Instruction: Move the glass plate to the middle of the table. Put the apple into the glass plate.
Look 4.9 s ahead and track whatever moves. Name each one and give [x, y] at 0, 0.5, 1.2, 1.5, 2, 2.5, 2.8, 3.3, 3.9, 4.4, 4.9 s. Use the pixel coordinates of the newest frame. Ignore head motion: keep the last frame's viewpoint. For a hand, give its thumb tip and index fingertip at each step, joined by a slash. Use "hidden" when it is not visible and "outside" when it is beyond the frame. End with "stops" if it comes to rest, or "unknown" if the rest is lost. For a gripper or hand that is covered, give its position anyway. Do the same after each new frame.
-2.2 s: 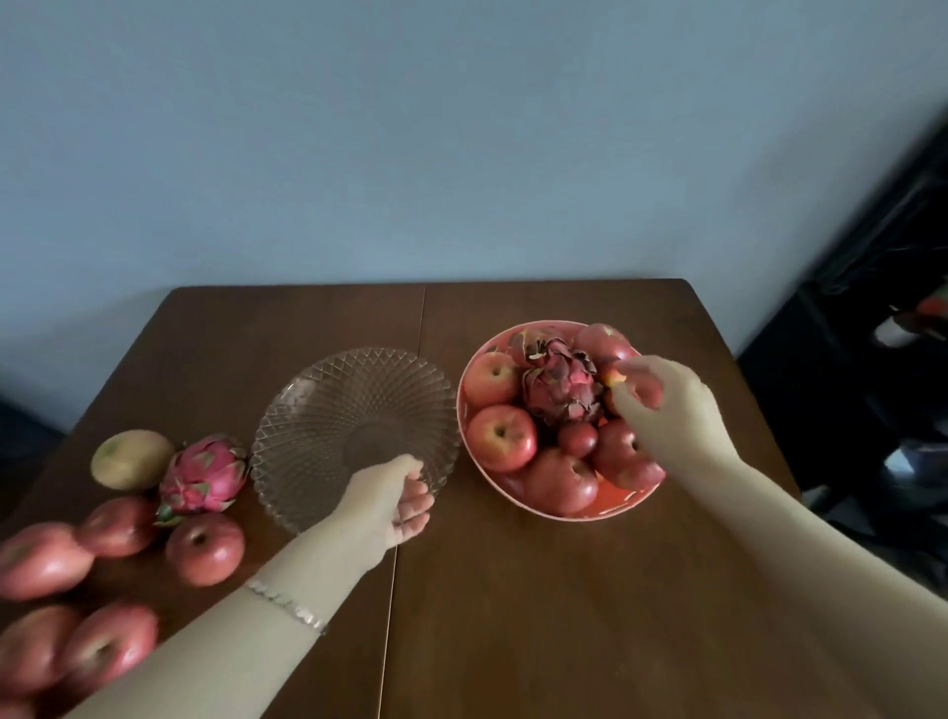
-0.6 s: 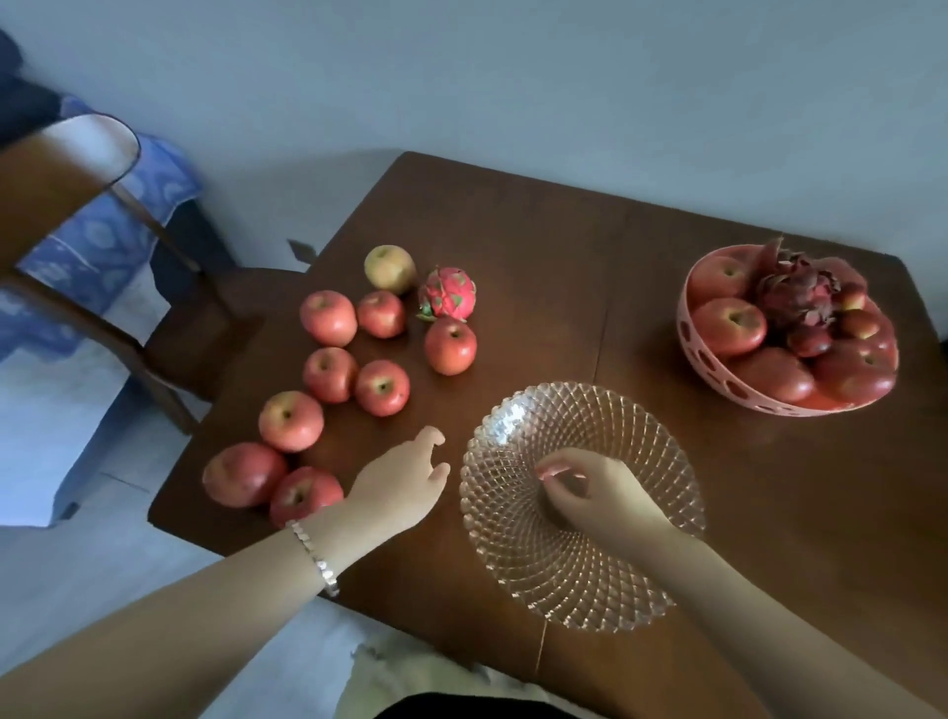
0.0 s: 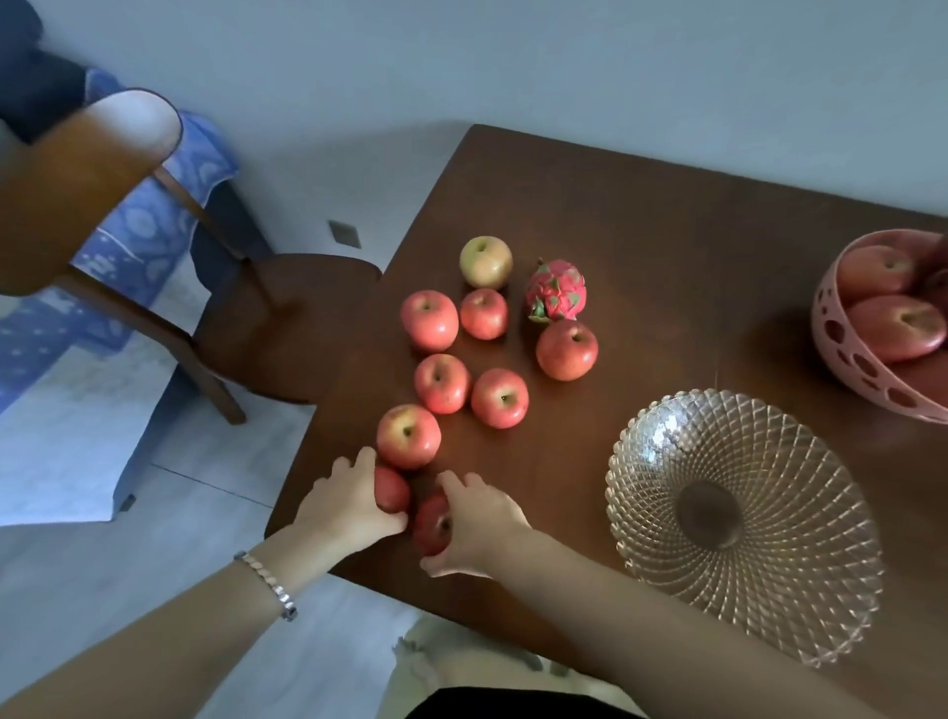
red apple: [376, 492] [588, 466] [714, 471] [835, 495] [801, 444] [755, 431] [766, 436] [759, 433] [757, 437] [758, 438] [747, 434]
red apple: [438, 525] [741, 496] [743, 504] [743, 503] [743, 502] [747, 503] [750, 504] [755, 512] [763, 517] stops
left hand: [408, 519]/[374, 466] [617, 486]/[575, 435] [727, 510]/[691, 438] [809, 561]/[826, 428] [730, 493]/[705, 456] [734, 494]/[704, 461] [734, 494]/[711, 471] [735, 497]/[711, 472] [741, 507]/[717, 479] [747, 502]/[713, 476] [747, 506]/[707, 464]
right hand: [424, 566]/[440, 494] [682, 514]/[728, 458] [717, 518]/[756, 440] [767, 507]/[770, 444] [791, 420]/[777, 430] [741, 417]/[756, 413] [752, 454]/[722, 403] [727, 458]/[743, 389] [725, 457]/[749, 399] [751, 418]/[755, 453] [754, 433]/[758, 430]

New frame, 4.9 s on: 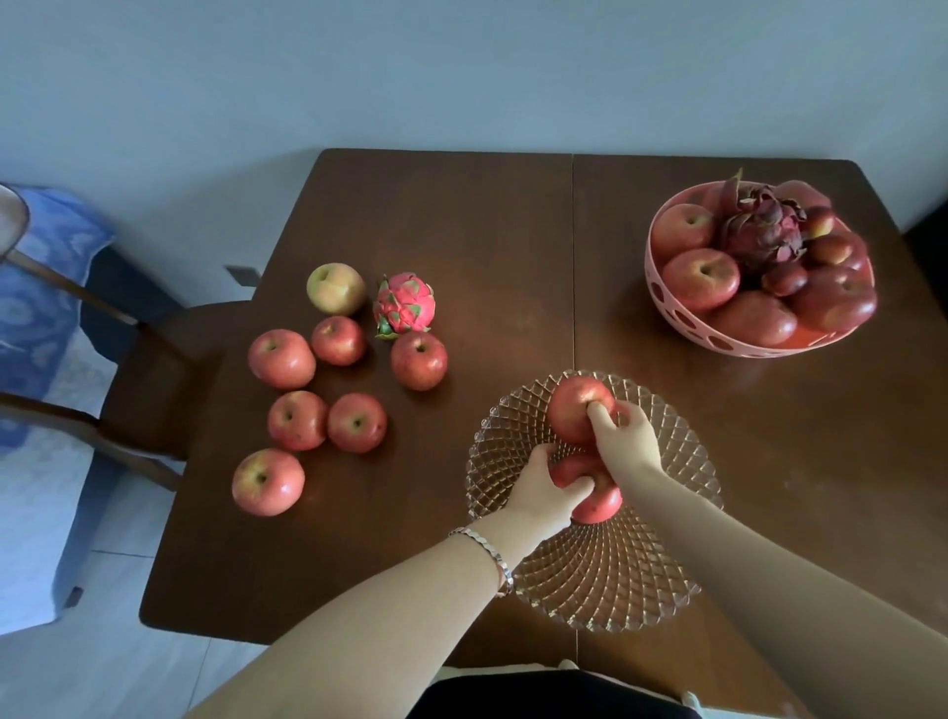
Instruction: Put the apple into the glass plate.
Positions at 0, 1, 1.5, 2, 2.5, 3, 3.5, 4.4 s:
red apple: [419, 360] [464, 347] [674, 444] [652, 445] [644, 444] [641, 443] [636, 431] [636, 431]
red apple: [357, 422] [357, 422] [357, 422] [357, 422] [357, 422] [382, 415] [666, 489] [672, 504]
left hand: [590, 478]/[562, 443] [482, 373]/[466, 316] [610, 432]/[565, 374] [594, 419]/[559, 385] [553, 399]/[518, 373] [406, 434]/[391, 375] [692, 539]/[673, 435] [619, 510]/[648, 435]
right hand: [591, 406]/[605, 400] [630, 378]/[640, 358] [664, 425]/[663, 431] [646, 437]/[672, 439] [635, 432]/[662, 444] [635, 434]/[666, 439] [684, 416]/[666, 446] [652, 504]/[678, 471]

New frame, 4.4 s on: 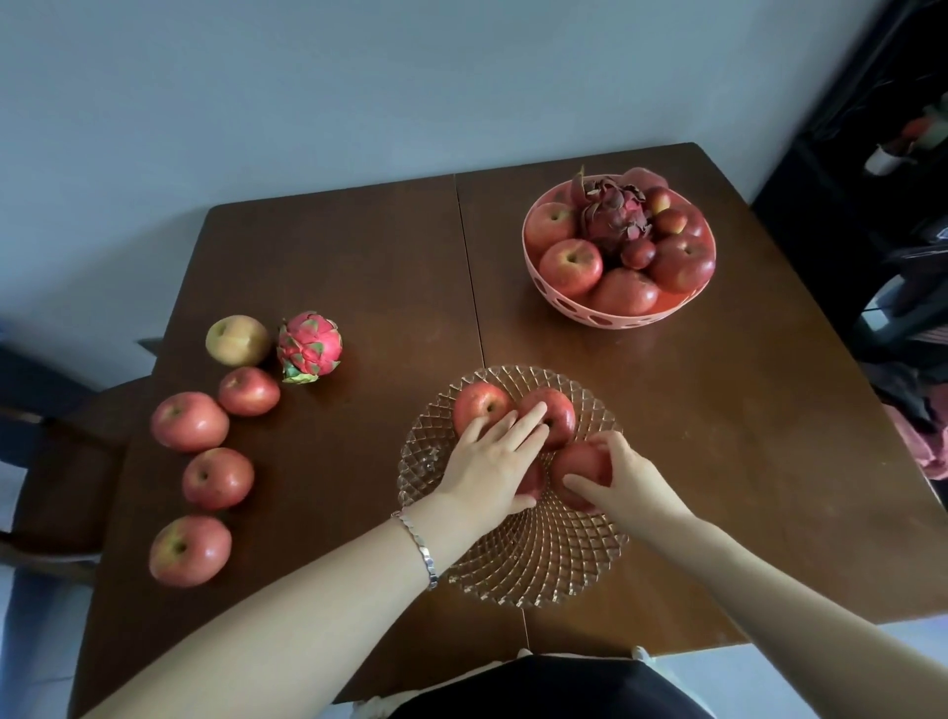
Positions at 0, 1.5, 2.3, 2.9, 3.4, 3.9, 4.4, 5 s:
red apple: [218, 479] [218, 479] [218, 479] [218, 479] [218, 479] [210, 481] [376, 493] [438, 487]
red apple: [190, 550] [190, 550] [190, 550] [190, 550] [190, 550] [198, 536] [299, 490] [365, 503]
left hand: [536, 492]/[548, 416] [537, 489]/[543, 415] [526, 507]/[543, 439] [541, 496]/[541, 420] [292, 485]/[246, 448] [240, 532]/[191, 502] [348, 516]/[316, 450] [404, 525]/[373, 462]
right hand: [563, 479]/[583, 443] [561, 497]/[577, 406] [571, 503]/[569, 432] [569, 519]/[565, 412] [391, 459]/[381, 444] [231, 503]/[174, 473] [344, 539]/[360, 456] [425, 483]/[458, 459]

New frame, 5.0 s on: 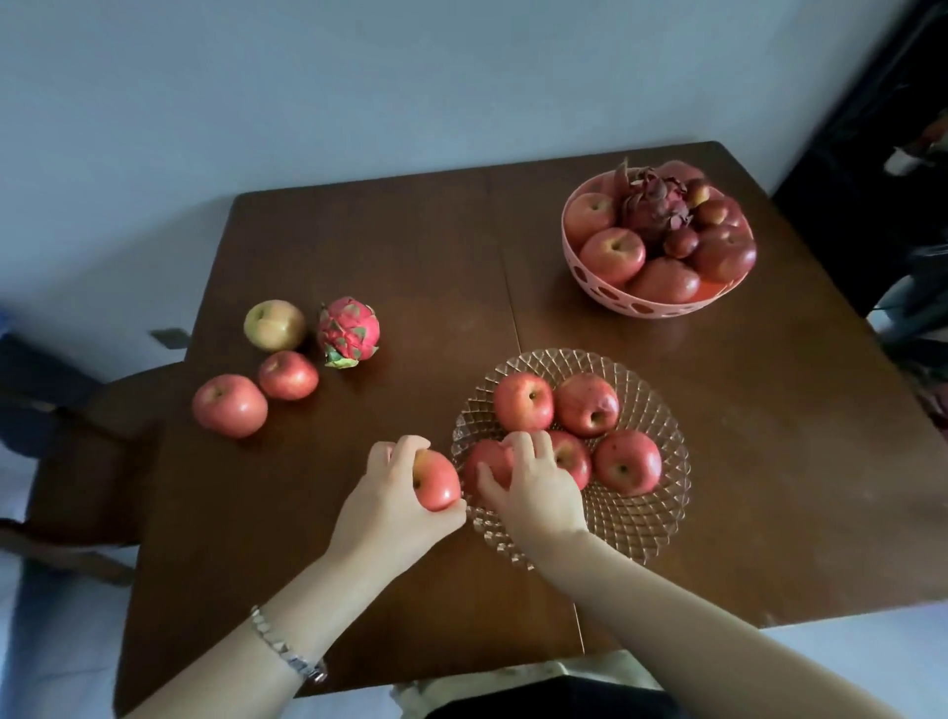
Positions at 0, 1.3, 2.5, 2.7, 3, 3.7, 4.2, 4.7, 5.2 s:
red apple: [585, 405] [585, 405] [585, 405] [585, 405] [595, 422] [599, 410] [609, 405] stops
red apple: [490, 468] [501, 457] [502, 444] stops
red apple: [430, 480] [559, 518] [516, 507] [524, 509] [527, 514] [535, 509] [536, 513] hidden hidden
left hand: [466, 503]/[432, 441] [523, 481]/[506, 414] [524, 465]/[520, 438] [526, 478]/[509, 430] [527, 463]/[507, 432] [536, 467]/[509, 432] [540, 470]/[511, 434] [566, 479]/[548, 417] [579, 501]/[577, 432]
right hand: [480, 464]/[508, 442] [545, 554]/[542, 477] [485, 529]/[513, 464] [520, 542]/[523, 452] [598, 458]/[582, 397] [582, 432]/[603, 412] [573, 527]/[563, 457] [577, 507]/[570, 431] [622, 440]/[586, 381]

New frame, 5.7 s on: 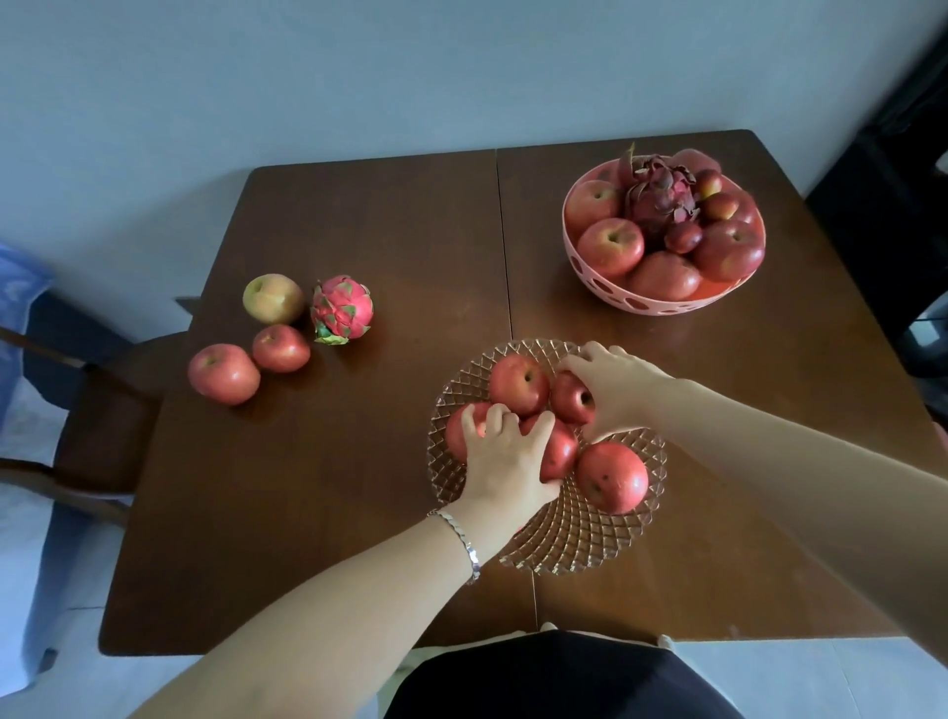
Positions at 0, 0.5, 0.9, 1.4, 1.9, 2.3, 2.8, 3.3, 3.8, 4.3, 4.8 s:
red apple: [612, 477] [612, 477] [601, 477] [613, 458] stops
red apple: hidden [475, 491] [475, 492] [477, 492] [476, 493] [475, 490] [475, 493] [493, 501] stops
red apple: [224, 374] [224, 374] [224, 374] [224, 374] [224, 374] [224, 374] [224, 374] [224, 374] [231, 374] [419, 392] [563, 517]
left hand: [560, 482]/[544, 415] [556, 483]/[556, 409] [553, 478]/[559, 411] [555, 473]/[558, 408] [555, 475]/[561, 409] [546, 484]/[542, 419] [544, 488]/[543, 425] [388, 403]/[383, 371] [261, 393]/[231, 352] [449, 437]/[441, 323] [517, 533]/[522, 462]
right hand: [583, 438]/[557, 366] [579, 430]/[589, 355] [575, 509]/[585, 413] [606, 453]/[605, 424] [589, 441]/[596, 373] [570, 440]/[570, 366] [579, 439]/[566, 367] [502, 395]/[483, 356] [424, 375]/[410, 362] [419, 463]/[401, 366] [552, 577]/[559, 500]

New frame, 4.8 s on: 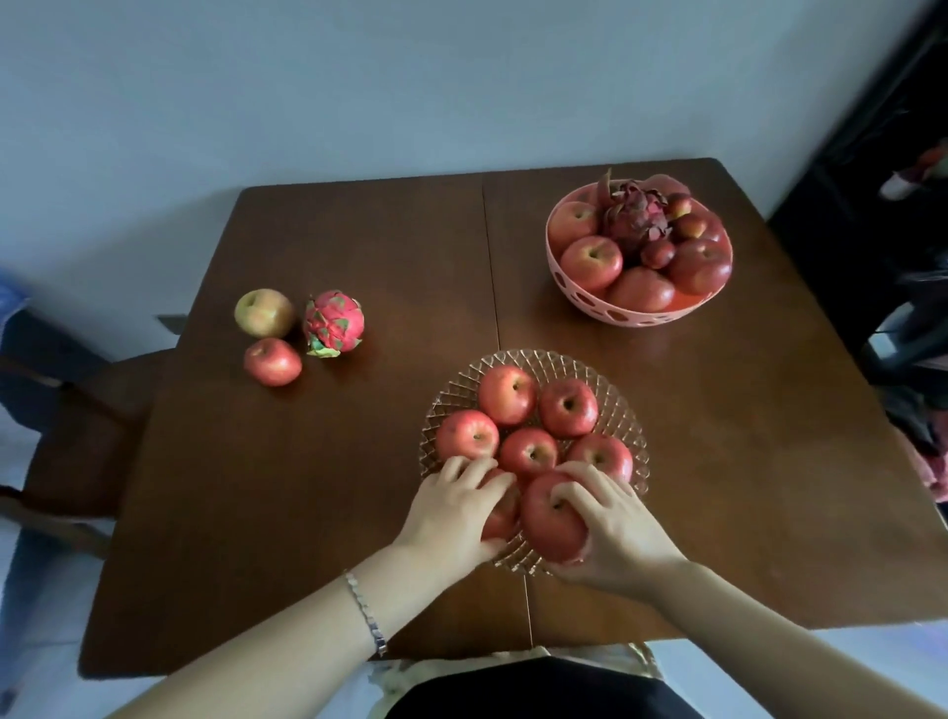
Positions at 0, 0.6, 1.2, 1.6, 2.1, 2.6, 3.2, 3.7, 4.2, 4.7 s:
small red apple: [273, 362] [273, 362] [273, 362] [273, 362] [273, 362] [273, 362] [277, 357] [272, 360] [382, 390] [516, 478]
yellow-green apple: [264, 313] [264, 313] [264, 313] [264, 313] [264, 313] [264, 313] [257, 309] [260, 291] [473, 337] [518, 404]
left hand: [510, 536]/[515, 467] [498, 536]/[510, 475] [501, 531]/[510, 471] [503, 531]/[510, 472] [502, 533]/[511, 473] [448, 458]/[454, 437] [293, 366]/[265, 334] [290, 369]/[260, 345] [406, 413]/[388, 356] [542, 509]/[522, 440]
right hand: [546, 577]/[551, 501] [548, 572]/[562, 512] [570, 564]/[542, 471] [517, 533]/[556, 462] [519, 543]/[568, 500] [472, 465]/[501, 438] [271, 304]/[243, 283] [256, 316]/[233, 261] [437, 384]/[456, 300] [502, 423]/[500, 369]

